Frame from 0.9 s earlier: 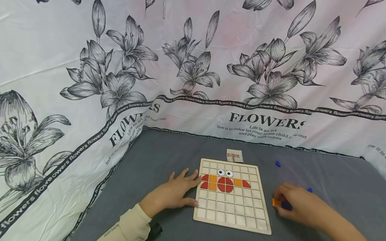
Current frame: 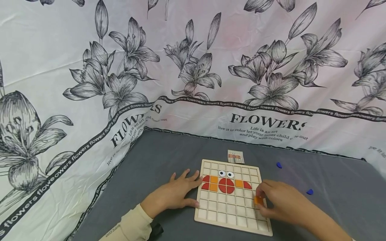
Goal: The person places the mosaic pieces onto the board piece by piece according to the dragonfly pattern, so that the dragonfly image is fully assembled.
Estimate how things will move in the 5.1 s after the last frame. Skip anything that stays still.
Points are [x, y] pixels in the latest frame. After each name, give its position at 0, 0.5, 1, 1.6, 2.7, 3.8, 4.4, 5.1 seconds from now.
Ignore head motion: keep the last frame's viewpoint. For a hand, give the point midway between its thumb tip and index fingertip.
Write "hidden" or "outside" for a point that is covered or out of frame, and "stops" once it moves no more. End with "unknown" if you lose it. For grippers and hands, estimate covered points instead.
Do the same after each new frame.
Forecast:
orange square piece: [258, 201] [243, 193] [241, 192] stops
red quarter-circle piece: hidden hidden hidden hidden hidden [292, 201] [288, 198] [276, 195]
right hand: [260, 200] [245, 193] [243, 192] [244, 198] [271, 193] [294, 205] [288, 200] [274, 195]

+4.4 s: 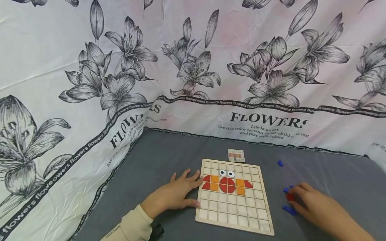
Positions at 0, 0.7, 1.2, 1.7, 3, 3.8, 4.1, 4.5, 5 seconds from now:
red quarter-circle piece: [290, 197] [277, 194] [253, 195] [252, 195] [249, 192] stops
blue semicircle piece: [286, 190] [286, 190] [286, 190] [286, 190] [286, 190] [286, 190] [285, 188] [283, 190] [273, 190]
right hand: [290, 199] [276, 195] [254, 196] [257, 198] [256, 194] [288, 188] [292, 190] [285, 191] [280, 192]

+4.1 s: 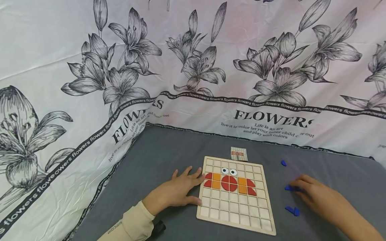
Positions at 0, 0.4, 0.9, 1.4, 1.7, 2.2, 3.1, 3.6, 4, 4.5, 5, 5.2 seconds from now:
blue semicircle piece: [288, 188] [286, 190] [276, 190] [265, 191] [240, 196] [227, 195] stops
blue semicircle piece: [296, 190] [296, 190] [296, 190] [296, 190] [296, 190] [296, 190] [296, 190] [296, 190] [296, 190] [296, 192] [290, 184] [289, 184]
right hand: [295, 190] [287, 191] [283, 192] [265, 191] [240, 196] [227, 195] [237, 198] [265, 195] [288, 190] [295, 192] [291, 187] [289, 186]

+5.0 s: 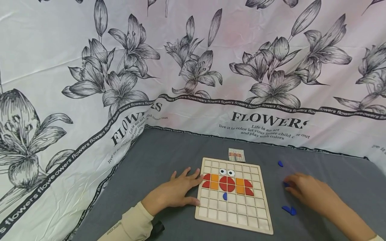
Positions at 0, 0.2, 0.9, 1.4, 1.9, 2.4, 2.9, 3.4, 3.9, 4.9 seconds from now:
blue semicircle piece: [286, 184] [285, 184] [260, 189] [223, 181] [222, 182] [226, 186] [228, 192] [231, 198] stops
right hand: [287, 187] [285, 186] [272, 194] [245, 182] [225, 185] [226, 184] [230, 188] [234, 199] [237, 199] [264, 170]

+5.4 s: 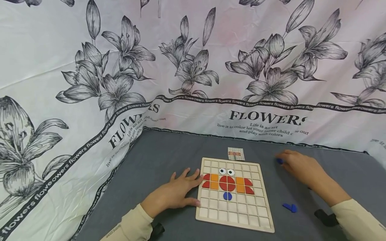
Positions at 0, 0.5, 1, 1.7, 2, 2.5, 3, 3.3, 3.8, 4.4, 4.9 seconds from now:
blue semicircle piece: [280, 161] [279, 159] [282, 161] [258, 180] [247, 189] [225, 207] stops
blue semicircle piece: [311, 188] [311, 188] [311, 188] [311, 188] [311, 188] [311, 188] [311, 188] [311, 188] [311, 186] [311, 185] [303, 179]
right hand: [280, 162] [280, 161] [283, 162] [239, 191] [228, 203] [227, 205] [228, 206] [238, 203] [285, 186] [312, 190] [302, 181]

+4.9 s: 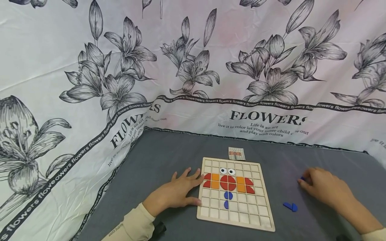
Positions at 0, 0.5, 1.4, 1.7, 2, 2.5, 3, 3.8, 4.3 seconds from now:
blue semicircle piece: [303, 179] [284, 174] [257, 192] [246, 200] [234, 205] [233, 208] stops
right hand: [302, 180] [287, 174] [268, 181] [246, 195] [235, 201] [233, 203] [233, 205] [235, 206] [229, 206]

